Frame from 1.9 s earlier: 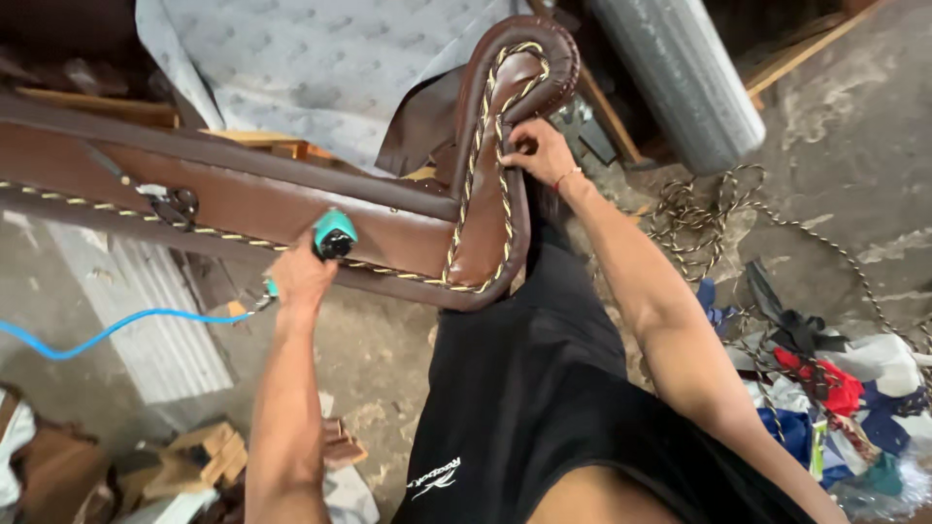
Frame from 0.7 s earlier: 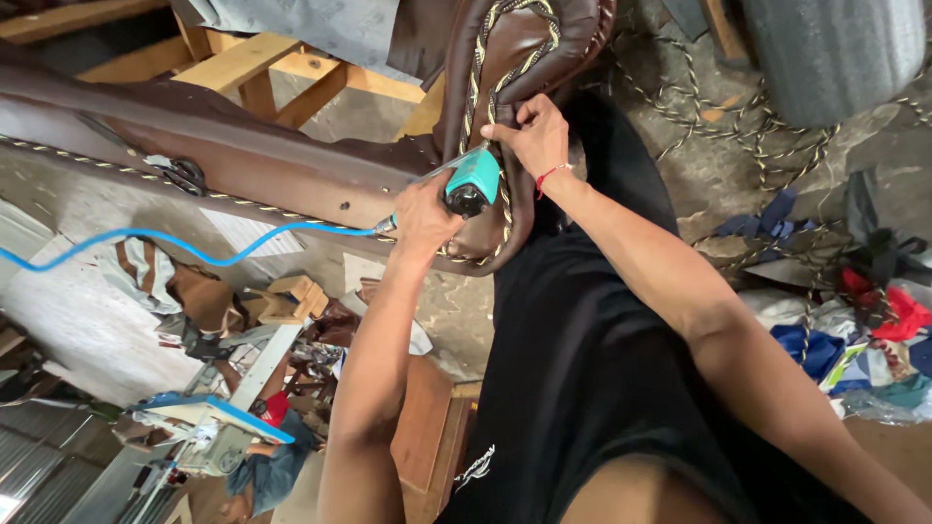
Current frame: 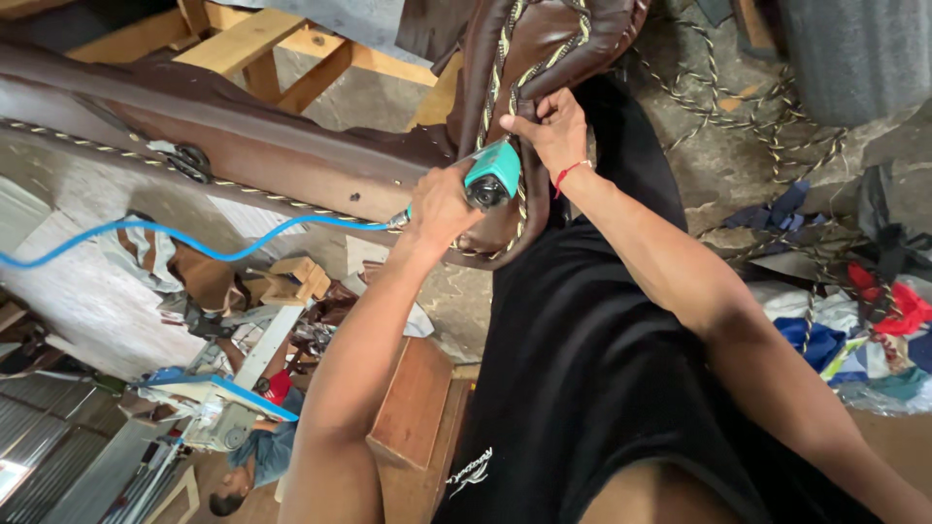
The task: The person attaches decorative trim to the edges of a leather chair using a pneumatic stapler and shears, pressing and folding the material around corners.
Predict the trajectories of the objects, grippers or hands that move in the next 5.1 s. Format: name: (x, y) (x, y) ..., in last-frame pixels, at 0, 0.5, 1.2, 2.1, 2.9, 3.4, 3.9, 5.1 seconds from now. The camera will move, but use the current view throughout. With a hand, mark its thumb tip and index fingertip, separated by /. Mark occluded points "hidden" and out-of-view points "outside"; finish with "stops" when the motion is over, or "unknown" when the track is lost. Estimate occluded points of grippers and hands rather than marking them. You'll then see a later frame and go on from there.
teal pneumatic stapler: (481, 179) (431, 210) (372, 283) (213, 186) (64, 153) (8, 128) (2, 153) (2, 153)
left hand: (483, 198)/(478, 161) (441, 229)/(438, 198) (378, 281)/(382, 272) (211, 176)/(213, 155) (39, 145)/(54, 132) outside (384, 253)/(381, 234) (591, 291)/(582, 266)
right hand: (504, 116)/(540, 111) (505, 98)/(522, 85) (364, 188)/(340, 156) (307, 153)/(298, 113) (286, 153)/(286, 124) (345, 194)/(321, 170) (480, 316)/(486, 307) (699, 335)/(694, 328)

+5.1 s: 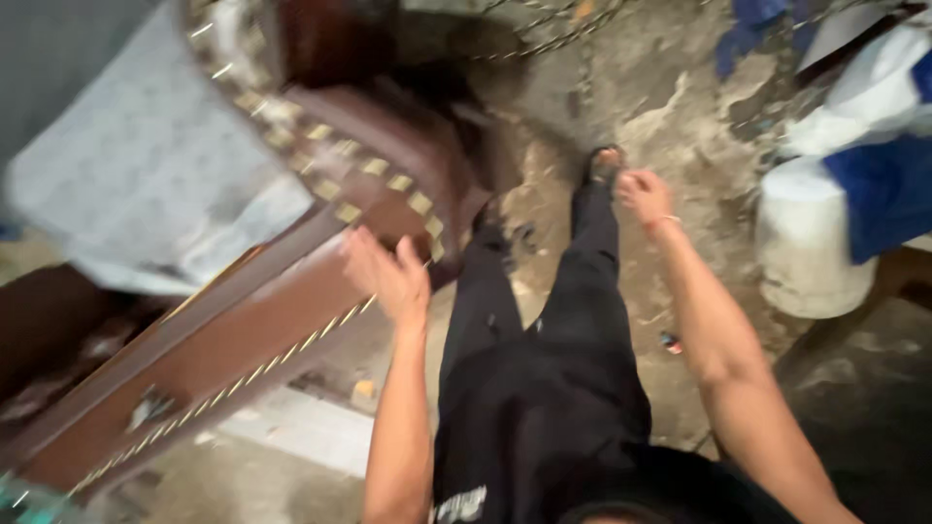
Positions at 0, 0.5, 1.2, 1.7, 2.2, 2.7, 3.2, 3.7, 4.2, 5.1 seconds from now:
teal pneumatic stapler: (20, 499) (20, 499) (20, 499) (20, 499) (20, 499) (20, 499) (20, 499) (20, 499) (20, 499) outside
loose black-and-gold twisted cord: hidden (606, 53) (571, 255) (481, 343) (397, 425) (319, 502) (198, 468) hidden hidden outside
right hand: (623, 172)/(617, 173) (586, 68)/(619, 43) (572, 318)/(549, 320) (478, 313)/(472, 304) (311, 428)/(305, 418) (319, 490)/(325, 481) (213, 480)/(218, 465) (171, 475)/(174, 458) (151, 466)/(157, 452) outside

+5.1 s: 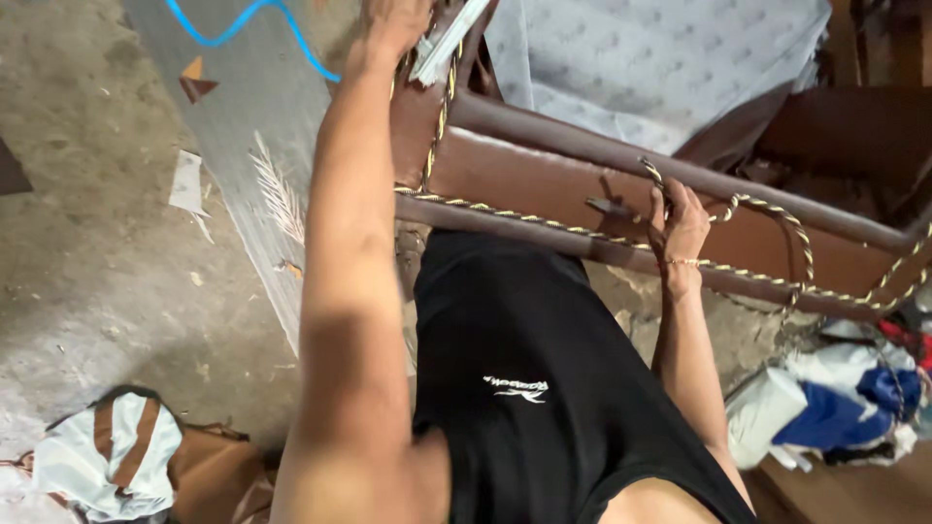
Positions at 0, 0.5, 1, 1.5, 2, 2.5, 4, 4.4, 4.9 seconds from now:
teal pneumatic stapler: (679, 32) (488, 33) (585, 63) stops
black-handled shears: (623, 213) (623, 213) (623, 213) (623, 213) (623, 213) (623, 213) (623, 213) (623, 213) (736, 312)
loose black-and-gold twisted cord: (732, 204) (672, 223) (666, 238) (653, 242) (608, 186) (666, 262) (602, 185) (625, 189) (727, 315)
right hand: (658, 188)/(664, 184) (606, 183)/(606, 176) (614, 189)/(614, 175) (605, 199)/(606, 186) (608, 192)/(614, 184) (656, 267)/(672, 251) (579, 209)/(615, 165) (608, 207)/(629, 180) (711, 318)/(726, 302)

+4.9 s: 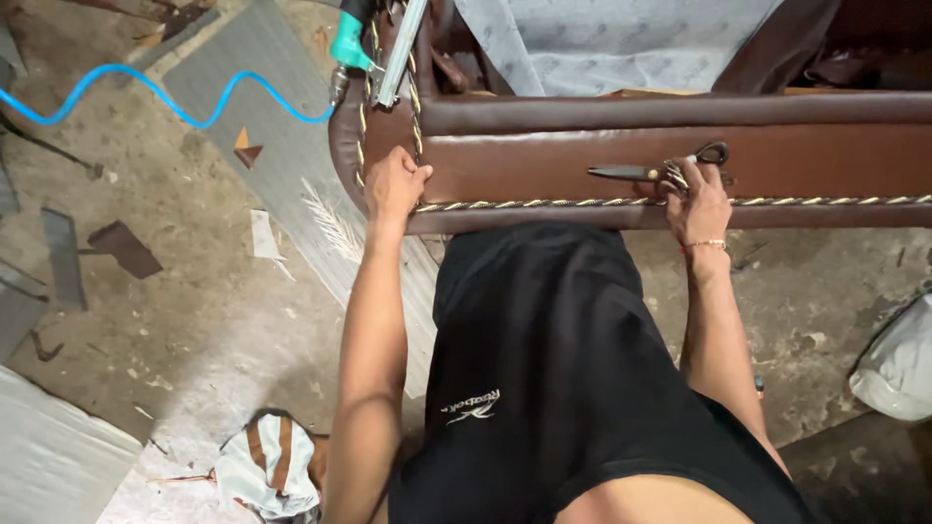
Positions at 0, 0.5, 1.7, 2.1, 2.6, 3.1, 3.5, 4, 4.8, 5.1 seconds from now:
black-handled shears: (666, 173) (593, 132) (365, 192) (397, 192) (476, 131) (488, 125) (497, 126) (443, 125) (442, 115) (457, 116)
loose black-and-gold twisted cord: (676, 178) (604, 138) (483, 252) (576, 194) (607, 156) (610, 146) (607, 147) (580, 144) (591, 150) (593, 147)
left hand: (427, 166)/(407, 168) (490, 198)/(474, 175) (401, 246)/(378, 203) (372, 221)/(375, 196) (440, 152)/(458, 131) (452, 148)/(476, 122) (465, 155)/(483, 124) (417, 137)/(424, 121) (421, 133)/(402, 120) (436, 137)/(413, 126)
right hand: (659, 191)/(666, 164) (589, 148)/(584, 129) (405, 261)/(399, 235) (572, 187)/(574, 178) (608, 143)/(611, 144) (613, 139)/(615, 138) (609, 137)/(611, 141) (584, 134)/(590, 132) (592, 143)/(596, 140) (594, 136)/(597, 139)

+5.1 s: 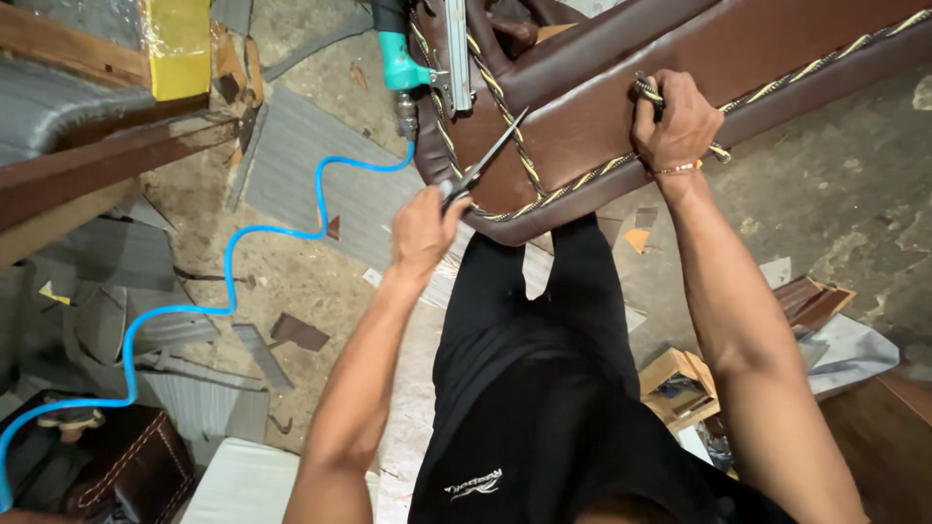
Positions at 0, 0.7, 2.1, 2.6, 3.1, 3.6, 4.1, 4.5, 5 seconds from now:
black-handled shears: (473, 172) (445, 204) (464, 194) (467, 182) (466, 190) (461, 212) (467, 184) (452, 205) (455, 232)
loose black-and-gold twisted cord: (652, 96) (638, 99) (654, 97) (641, 111) (629, 122) (627, 127) (528, 133) (610, 35) (606, 56)
left hand: (467, 198)/(441, 201) (442, 232)/(429, 230) (459, 216)/(431, 212) (459, 219)/(444, 225) (454, 228)/(435, 230) (441, 247)/(432, 238) (477, 238)/(444, 225) (486, 233)/(433, 245) (472, 173)/(471, 176)
right hand: (647, 83)/(652, 84) (632, 90)/(641, 88) (650, 88)/(654, 88) (639, 108)/(645, 99) (624, 121)/(635, 113) (619, 122)/(632, 115) (508, 147)/(517, 132) (591, 55)/(596, 37) (600, 55)/(605, 41)

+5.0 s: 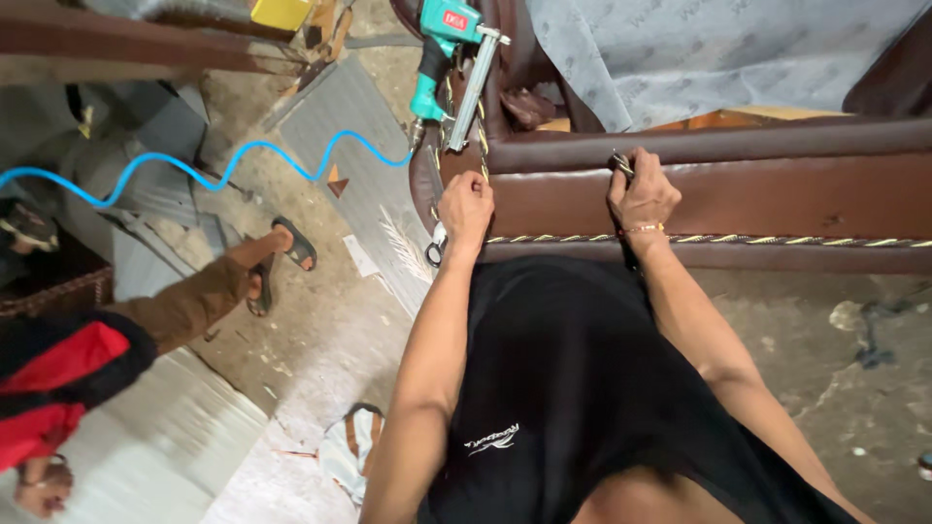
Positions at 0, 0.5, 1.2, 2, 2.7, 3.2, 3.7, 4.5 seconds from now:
loose black-and-gold twisted cord: (623, 166) (624, 170) (495, 185) (461, 173) (460, 169) (464, 178) (453, 164) (453, 167)
left hand: (484, 182)/(482, 184) (451, 225)/(439, 224) (474, 185)/(459, 181) (458, 177)/(450, 175) (459, 178)/(449, 167) (458, 176)/(460, 167) (453, 172)/(442, 169) (441, 167)/(436, 165)
right hand: (620, 163)/(629, 156) (620, 170)/(632, 159) (513, 183)/(496, 170) (471, 177)/(453, 164) (469, 175)/(461, 162) (466, 178)/(465, 167) (464, 169)/(447, 156) (461, 169)/(446, 154)

